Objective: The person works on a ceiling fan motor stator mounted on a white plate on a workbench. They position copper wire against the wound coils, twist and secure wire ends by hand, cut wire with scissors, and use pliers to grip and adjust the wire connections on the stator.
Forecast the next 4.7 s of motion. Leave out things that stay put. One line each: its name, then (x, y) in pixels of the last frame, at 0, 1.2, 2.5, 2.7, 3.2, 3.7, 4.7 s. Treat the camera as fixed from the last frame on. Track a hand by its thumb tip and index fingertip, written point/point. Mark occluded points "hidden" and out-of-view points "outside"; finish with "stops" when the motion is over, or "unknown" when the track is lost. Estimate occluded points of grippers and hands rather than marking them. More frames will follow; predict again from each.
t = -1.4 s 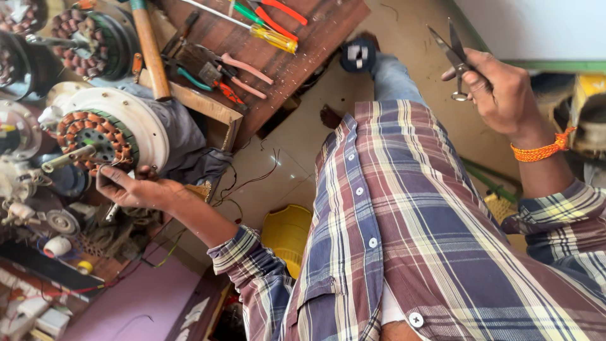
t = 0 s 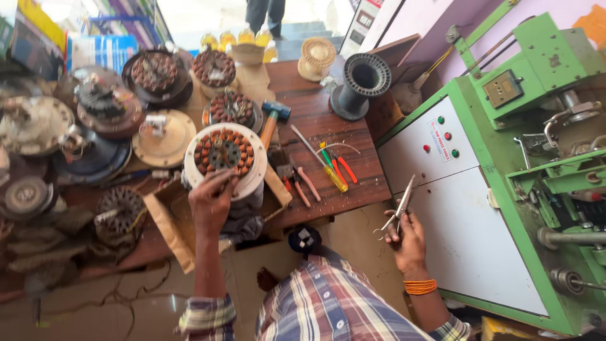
metal scissors: (399, 212) (281, 182) (274, 182) (272, 182) (271, 179) (272, 189) (279, 189)
left hand: (234, 180)/(233, 172) (229, 174)/(226, 172) (228, 175)/(227, 176) (229, 176)/(230, 178) (231, 175)/(231, 176) (231, 174)/(231, 172) (220, 183)/(225, 190)
right hand: (403, 210)/(395, 198) (284, 188)/(276, 181) (282, 186)/(270, 177) (284, 189)/(272, 177) (294, 185)/(268, 174) (288, 194)/(270, 182) (290, 194)/(270, 183)

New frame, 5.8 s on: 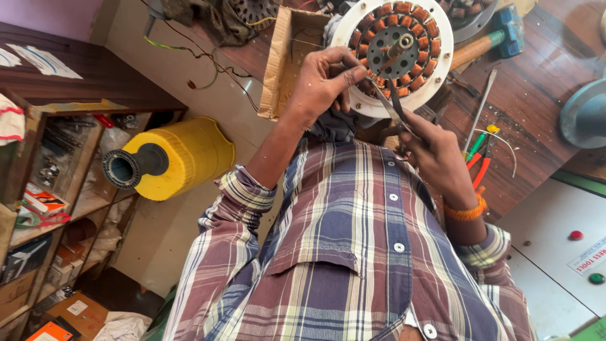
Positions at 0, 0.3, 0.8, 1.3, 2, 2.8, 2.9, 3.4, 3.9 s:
metal scissors: (399, 119) (408, 110) (392, 125) (378, 139) (375, 153) (468, 128) (468, 118) stops
thin copper wire lead: (369, 75) (368, 84) (372, 77) (375, 74) (384, 79) (378, 91) (379, 92) (367, 84) (379, 86)
left hand: (362, 70)/(361, 75) (358, 85)/(364, 77) (365, 81)/(370, 78) (369, 78)/(374, 74) (376, 83)/(382, 76) (374, 97)/(370, 84) (372, 97)/(375, 86) (361, 85)/(360, 77) (367, 91)/(366, 69)
right hand: (404, 134)/(398, 109) (407, 138)/(402, 107) (402, 132)/(400, 104) (407, 133)/(400, 102) (403, 130)/(393, 106) (452, 120)/(457, 113) (459, 118)/(463, 110) (416, 117)/(414, 102) (393, 92)/(398, 84)

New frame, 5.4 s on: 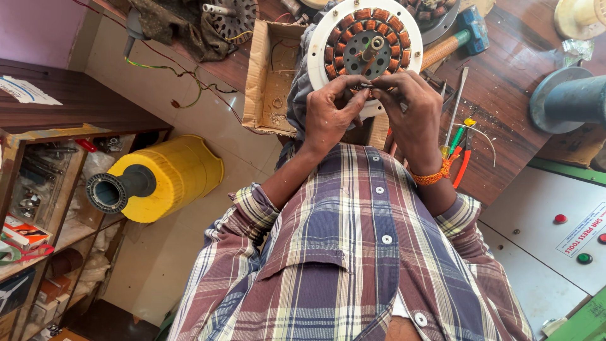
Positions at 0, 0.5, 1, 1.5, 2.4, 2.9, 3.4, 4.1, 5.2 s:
left hand: (365, 91)/(368, 81) (361, 93)/(364, 86) (358, 91)/(364, 84) (359, 81)/(361, 73) (361, 93)/(364, 87) (362, 96)/(363, 72) (365, 102)/(365, 91) (353, 84)/(353, 79) (365, 104)/(365, 85)
right hand: (374, 92)/(379, 80) (377, 87)/(383, 88) (375, 98)/(381, 92) (380, 85)/(384, 85) (375, 88)/(380, 88) (377, 82)/(382, 88) (385, 77)/(383, 96) (380, 82)/(380, 87) (379, 85)/(384, 92)

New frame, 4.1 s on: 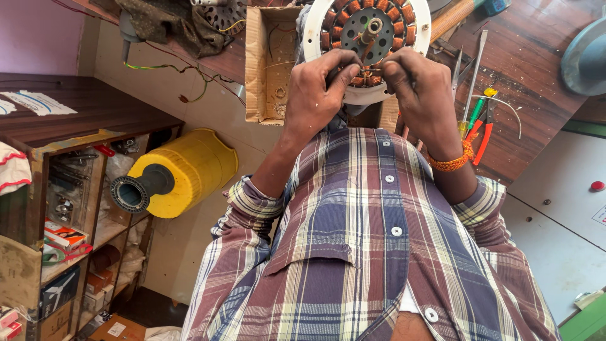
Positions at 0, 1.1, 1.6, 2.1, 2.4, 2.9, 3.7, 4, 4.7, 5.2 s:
metal scissors: (454, 83) (454, 83) (454, 83) (454, 83) (511, 80) (551, 69) (417, 47) (408, 35) (400, 25) outside
left hand: (356, 67)/(356, 62) (370, 88)/(369, 67) (356, 77)/(362, 70) (326, 87)/(325, 64) (346, 89)/(345, 62) (360, 85)/(358, 76) (361, 86)/(364, 83) (365, 89)/(366, 85) (366, 93)/(366, 91) (372, 92)/(373, 90)
right hand: (385, 62)/(386, 66) (384, 65)/(391, 72) (421, 71)/(407, 69) (458, 116)/(455, 115) (437, 105)/(466, 75) (506, 100)/(507, 78) (377, 82)/(386, 75) (381, 87)/(390, 86) (382, 99)/(389, 98) (392, 94)/(400, 85)

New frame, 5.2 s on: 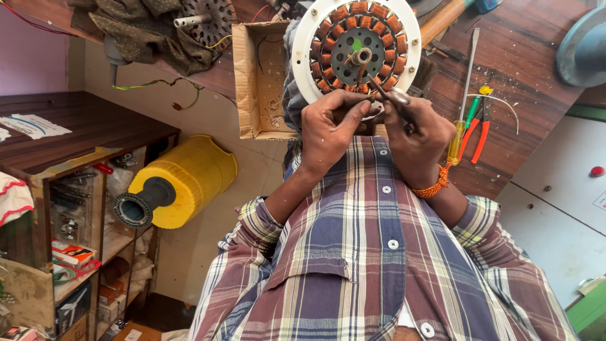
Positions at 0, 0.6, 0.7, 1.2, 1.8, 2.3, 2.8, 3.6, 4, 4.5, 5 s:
metal scissors: (391, 101) (377, 109) (375, 109) (376, 99) (374, 100) (370, 106) (355, 112) (369, 109) (366, 114) (388, 103) (418, 111)
thin copper wire lead: (372, 99) (367, 99) (367, 100) (368, 95) (370, 96) (365, 100) (361, 104) (372, 103) (371, 104) (379, 99) (382, 94)
left hand: (365, 103)/(366, 100) (369, 101)/(372, 101) (369, 101)/(371, 101) (371, 99)/(374, 97) (373, 100)/(377, 91) (373, 103)/(375, 99) (374, 105)/(378, 103) (377, 108)/(383, 97) (379, 104)/(388, 95) (376, 104)/(382, 88) (369, 101)/(376, 88)
right hand: (386, 104)/(393, 95) (385, 108)/(388, 98) (384, 109)/(388, 100) (388, 105)/(395, 95) (393, 102)/(395, 92) (392, 108)/(396, 97) (394, 113)/(393, 103) (395, 107)/(398, 99) (397, 113)/(396, 104) (400, 101)/(405, 92) (411, 85)/(404, 82)

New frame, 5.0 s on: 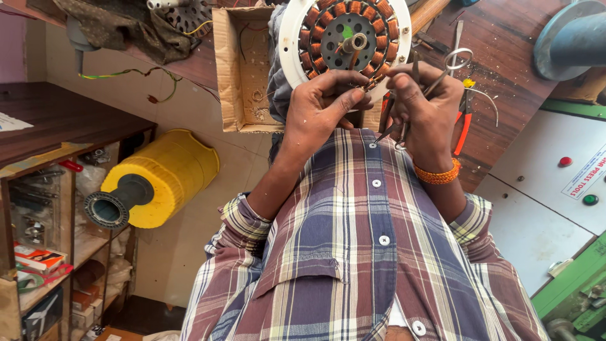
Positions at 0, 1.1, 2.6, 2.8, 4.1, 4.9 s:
metal scissors: (417, 98) (393, 98) (385, 99) (385, 99) (406, 87) (397, 89)
thin copper wire lead: (375, 81) (361, 86) (353, 88) (353, 88) (360, 84) (364, 81)
left hand: (357, 92)/(364, 78) (358, 98)/(354, 88) (347, 99)/(345, 86) (351, 101)/(345, 90) (348, 96)/(350, 81) (353, 85)/(352, 77)
right hand: (399, 75)/(392, 72) (366, 90)/(369, 88) (360, 88)/(360, 88) (359, 89)/(359, 91) (393, 70)/(380, 70) (381, 82)/(378, 76)

